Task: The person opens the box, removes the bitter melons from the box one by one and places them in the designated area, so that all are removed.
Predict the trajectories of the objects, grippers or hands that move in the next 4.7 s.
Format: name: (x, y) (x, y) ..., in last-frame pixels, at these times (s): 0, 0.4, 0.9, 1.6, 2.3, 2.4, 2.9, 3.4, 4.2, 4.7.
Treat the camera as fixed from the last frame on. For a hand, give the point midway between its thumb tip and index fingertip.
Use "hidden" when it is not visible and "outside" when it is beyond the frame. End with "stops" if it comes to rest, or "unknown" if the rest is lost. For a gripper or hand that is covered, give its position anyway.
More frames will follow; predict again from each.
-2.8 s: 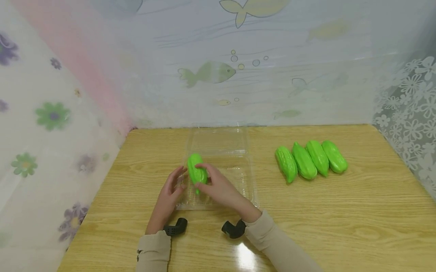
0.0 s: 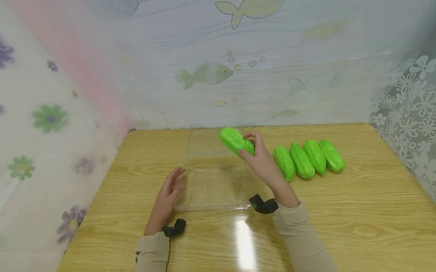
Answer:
green bitter melon: (238, 143) (249, 142) (257, 142) (263, 148) (270, 151) (272, 152) (273, 154) (274, 157) (272, 160) (272, 161)
right hand: (239, 142) (247, 137) (256, 133) (264, 134) (271, 138) (272, 139) (272, 141) (270, 144) (266, 150) (265, 152)

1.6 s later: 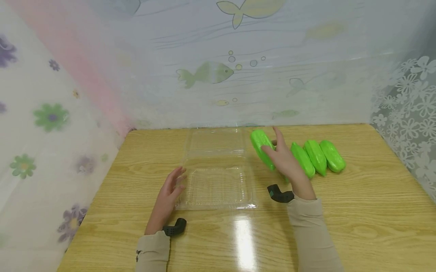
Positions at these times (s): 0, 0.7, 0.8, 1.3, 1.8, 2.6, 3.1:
green bitter melon: (264, 148) (271, 151) (272, 152) (274, 154) (275, 156) (272, 160) (272, 161)
right hand: (265, 134) (272, 138) (273, 139) (272, 141) (271, 144) (267, 150) (266, 152)

